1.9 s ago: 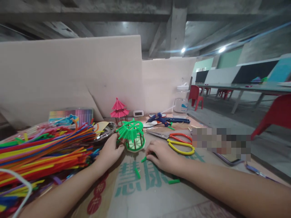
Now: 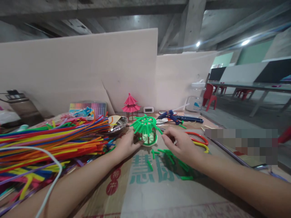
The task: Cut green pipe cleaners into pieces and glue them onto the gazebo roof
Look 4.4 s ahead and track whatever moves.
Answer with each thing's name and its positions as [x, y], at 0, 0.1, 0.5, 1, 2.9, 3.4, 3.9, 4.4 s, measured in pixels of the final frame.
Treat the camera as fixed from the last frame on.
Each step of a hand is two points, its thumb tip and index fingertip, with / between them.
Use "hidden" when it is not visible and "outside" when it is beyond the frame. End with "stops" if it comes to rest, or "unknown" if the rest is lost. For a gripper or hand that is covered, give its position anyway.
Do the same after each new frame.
left hand: [143, 141]/[141, 134] [143, 141]/[141, 133] [142, 140]/[142, 131] [141, 141]/[141, 134] [142, 140]/[143, 129] stops
right hand: [163, 136]/[165, 141] [161, 131]/[163, 136] [160, 138]/[163, 143] [159, 138]/[163, 143] [157, 141]/[152, 135] [154, 139]/[156, 138] [157, 142]/[151, 135] [157, 141]/[151, 133]

